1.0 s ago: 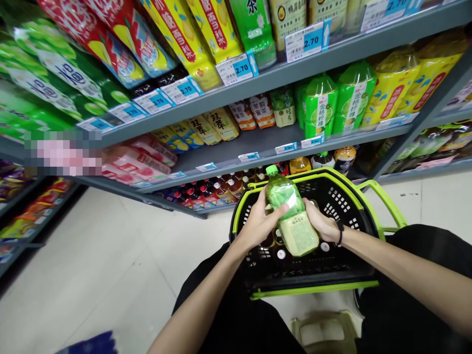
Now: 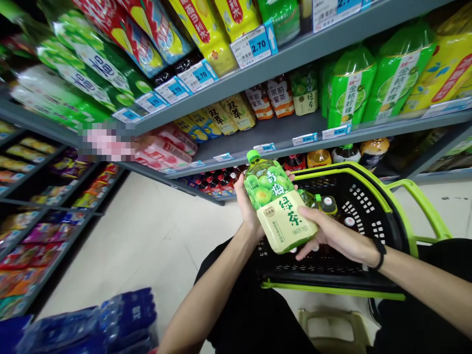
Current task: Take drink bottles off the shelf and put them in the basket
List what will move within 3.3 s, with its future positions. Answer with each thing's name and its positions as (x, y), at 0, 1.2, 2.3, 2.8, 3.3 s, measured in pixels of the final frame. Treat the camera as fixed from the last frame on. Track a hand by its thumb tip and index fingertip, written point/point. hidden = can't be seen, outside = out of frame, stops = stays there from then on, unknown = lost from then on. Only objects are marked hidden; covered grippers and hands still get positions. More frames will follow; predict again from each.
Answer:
green plum tea bottle with cream label: (279, 205) (283, 209) (338, 222) (311, 213) (302, 220)
left hand: (245, 171)/(281, 169) (248, 171)/(277, 173) (354, 245)/(332, 199) (315, 229)/(308, 175) (296, 236)/(312, 207)
right hand: (293, 205)/(283, 228) (302, 225)/(294, 197) unknown

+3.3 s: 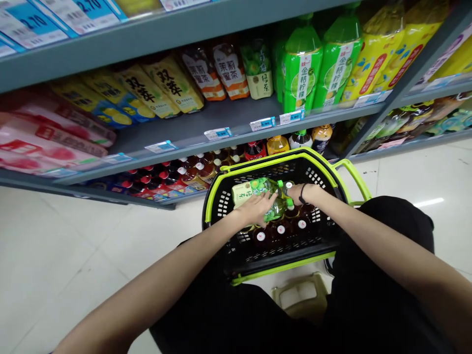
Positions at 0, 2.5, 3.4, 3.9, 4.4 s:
green plum tea bottle with cream label: (267, 208) (263, 205) (256, 209) stops
bright green kumquat lemon bottle: (301, 71) (301, 71) (303, 77) (251, 77) (269, 182)
left hand: (263, 225)/(275, 194) (268, 206)/(262, 197) (302, 34)/(279, 58) (204, 53)/(215, 73) (233, 155)/(242, 163)

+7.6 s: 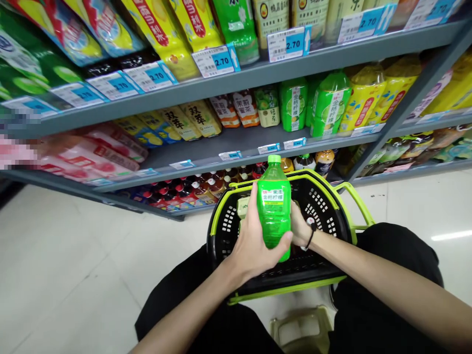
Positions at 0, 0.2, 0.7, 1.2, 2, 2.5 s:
bright green kumquat lemon bottle: (274, 211) (268, 212) (264, 217) (264, 214) (262, 214) (256, 215)
left hand: (288, 232)/(255, 182) (282, 220)/(246, 183) (257, 218)/(247, 183) (273, 222)/(254, 182) (273, 225)/(254, 190) (266, 235)/(250, 187)

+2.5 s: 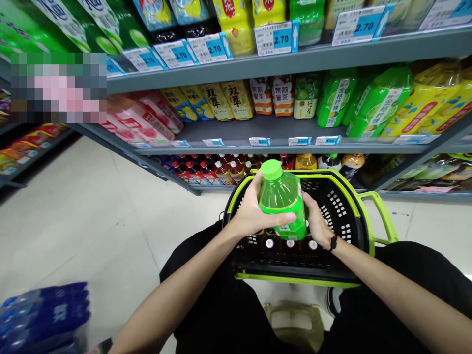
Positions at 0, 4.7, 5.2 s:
bright green kumquat lemon bottle: (282, 202) (335, 251) (334, 253)
left hand: (297, 221)/(283, 173) (331, 289)/(322, 200) (328, 292)/(319, 198)

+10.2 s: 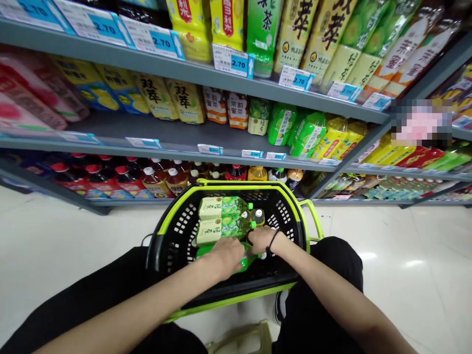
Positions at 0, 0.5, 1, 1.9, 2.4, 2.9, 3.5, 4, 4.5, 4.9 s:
bright green kumquat lemon bottle: (282, 124) (282, 124) (279, 127) (268, 128) (261, 124) (247, 174) (268, 213) (264, 224) (266, 222) (261, 220)
right hand: (249, 253)/(254, 244) (273, 147)/(278, 130) (274, 112)/(285, 105) (261, 119)/(270, 107) (267, 111)/(279, 110) (263, 155)/(258, 153) (294, 179)/(281, 173) (282, 189)/(271, 181) (287, 190)/(274, 181) (293, 181)/(270, 185)

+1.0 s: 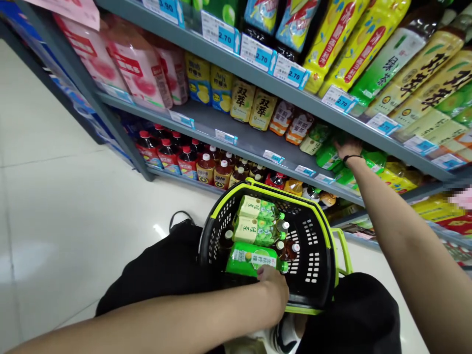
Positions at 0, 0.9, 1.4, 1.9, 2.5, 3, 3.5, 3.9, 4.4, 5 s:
bright green kumquat lemon bottle: (331, 153) (325, 153) (319, 147) (317, 191) (326, 231) (316, 240) (320, 239) (309, 235) stops
left hand: (262, 320)/(275, 304) (276, 326)/(282, 311) (293, 310)/(300, 303) (306, 249)/(302, 249) (326, 222)/(331, 237) (325, 272)/(313, 239) (327, 272)/(315, 241) (316, 260)/(298, 237) (312, 264)/(297, 234) (310, 266)/(298, 235)
right hand: (334, 140)/(344, 137) (325, 144)/(334, 136) (333, 139)/(340, 141) (351, 183)/(336, 178) (363, 209)/(346, 199) (350, 215)/(337, 204) (358, 218)/(343, 206) (353, 210)/(325, 205) (334, 219)/(324, 214) (333, 217)/(322, 213)

